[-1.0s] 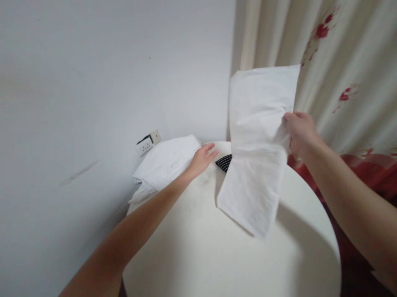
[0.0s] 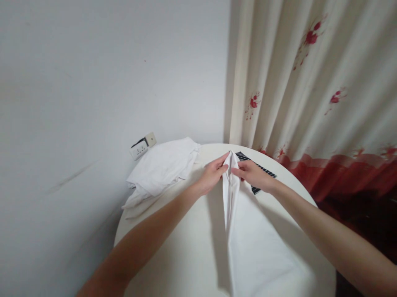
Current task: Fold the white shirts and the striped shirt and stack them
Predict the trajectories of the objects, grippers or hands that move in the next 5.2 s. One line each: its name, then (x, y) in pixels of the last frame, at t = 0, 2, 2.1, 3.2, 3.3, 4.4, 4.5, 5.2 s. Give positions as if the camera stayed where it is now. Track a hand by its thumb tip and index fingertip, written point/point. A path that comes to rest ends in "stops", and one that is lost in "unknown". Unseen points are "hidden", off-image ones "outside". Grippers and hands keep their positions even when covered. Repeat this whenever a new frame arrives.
white shirt: (254, 231) (247, 203) (246, 203) (183, 185) (185, 182) (161, 138) (167, 152) (163, 158)
black shirt with white stripes: (262, 171) (262, 171) (262, 171) (262, 171) (262, 171) (262, 171) (262, 171) (244, 176)
left hand: (231, 167)/(232, 154) (256, 160)/(257, 168) (256, 159)/(258, 164) (184, 78)/(185, 85) (178, 79)/(179, 85) (170, 119)/(161, 105) (176, 137)/(168, 129) (211, 176)/(213, 164)

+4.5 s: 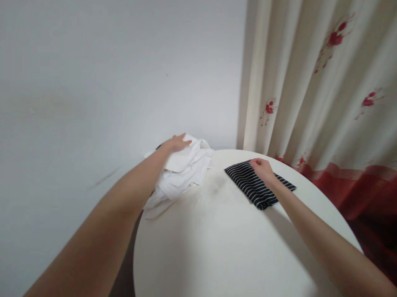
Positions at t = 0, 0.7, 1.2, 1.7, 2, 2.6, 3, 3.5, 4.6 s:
black shirt with white stripes: (257, 184) (260, 185) (264, 212) (253, 221) (251, 222) (258, 221) (259, 218) (256, 215) (264, 209)
left hand: (192, 143)/(185, 135) (224, 182)/(227, 170) (232, 184)/(235, 186) (215, 177)/(210, 165) (220, 183)/(226, 172) (221, 179)/(225, 180) (236, 198)/(239, 190) (234, 199)/(236, 195) (232, 185)/(234, 178)
right hand: (252, 163)/(250, 165) (249, 184)/(253, 193) (269, 173)/(260, 166) (252, 197)/(248, 184) (253, 203)/(242, 200) (269, 179)/(269, 179) (286, 171)/(286, 169) (251, 203)/(245, 203) (243, 205)/(231, 199)

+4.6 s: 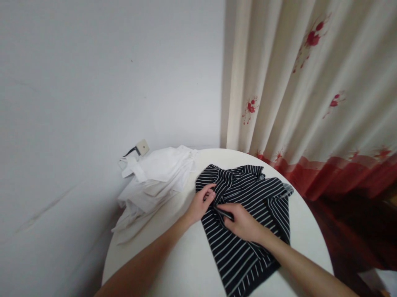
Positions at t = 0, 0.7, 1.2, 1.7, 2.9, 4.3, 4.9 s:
black shirt with white stripes: (247, 219) (234, 223) (223, 194) hidden (157, 174) stops
left hand: (215, 196)/(217, 187) (194, 205)/(189, 186) (186, 151)/(188, 145) unknown
right hand: (226, 220)/(214, 214) (229, 208)/(223, 209) (250, 187)/(244, 186) (252, 186)/(249, 185) (233, 201)/(232, 190) (238, 202)/(234, 190) (238, 201)/(234, 191)

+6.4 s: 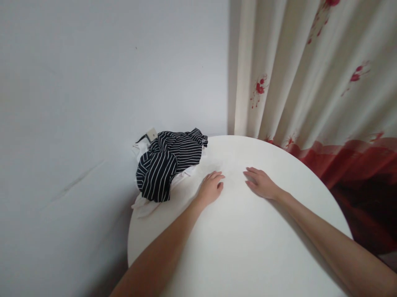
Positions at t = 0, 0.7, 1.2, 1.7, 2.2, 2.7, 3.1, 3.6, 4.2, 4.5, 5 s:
black shirt with white stripes: (168, 158) (166, 161) (172, 159) (191, 162) (216, 161) (211, 164) (209, 167) (205, 163) (242, 162) (249, 180) (252, 209)
left hand: (221, 183)/(225, 178) (188, 157)/(187, 153) (194, 157)/(197, 141) (228, 182)/(229, 166) (221, 182)/(225, 182) (233, 182)/(233, 167) (232, 188)/(236, 179) (224, 176)/(226, 167) (245, 123)/(246, 122) (238, 116)/(240, 112) (225, 225)/(228, 203)
right hand: (247, 181)/(244, 173) (245, 182)/(243, 175) (241, 182)/(238, 175) (239, 178)/(237, 175) (281, 160)/(281, 160) (255, 171)/(252, 169) (242, 183)/(243, 176) (258, 191)/(252, 183) (325, 117)/(314, 113) (307, 118)/(305, 112) (301, 227)/(282, 211)

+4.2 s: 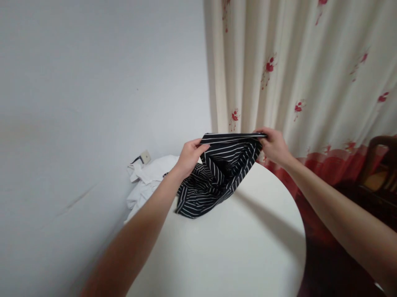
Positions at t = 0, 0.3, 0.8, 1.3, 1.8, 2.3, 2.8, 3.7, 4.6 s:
black shirt with white stripes: (217, 172) (225, 186) (230, 209) (222, 195) (227, 191) (225, 171) (222, 183) (213, 171) (220, 200)
left hand: (210, 146)/(213, 145) (208, 142)/(211, 139) (205, 221)/(209, 205) (202, 182)/(200, 184) (202, 181)/(205, 173) (181, 164)/(186, 164) (185, 169)/(186, 170) (166, 186)/(179, 184) (172, 241)/(190, 216)
right hand: (258, 140)/(252, 138) (250, 140)/(249, 137) (256, 213)/(246, 204) (251, 189)/(249, 192) (269, 174)/(265, 176) (277, 149)/(277, 150) (257, 151)/(256, 153) unknown

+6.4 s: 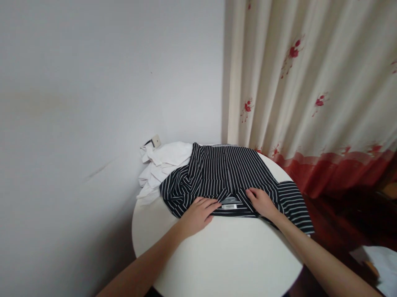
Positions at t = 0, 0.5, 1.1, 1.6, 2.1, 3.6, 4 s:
left hand: (210, 215)/(223, 206) (217, 201)/(224, 199) (214, 207)/(224, 202) (215, 207)/(224, 202) (217, 204)/(225, 201) (218, 214)/(226, 206) (216, 212)/(226, 206)
right hand: (247, 192)/(248, 200) (241, 189)/(244, 195) (244, 190)/(244, 195) (244, 190)/(244, 195) (244, 190)/(244, 194) (247, 186)/(243, 188) (245, 189)/(240, 190)

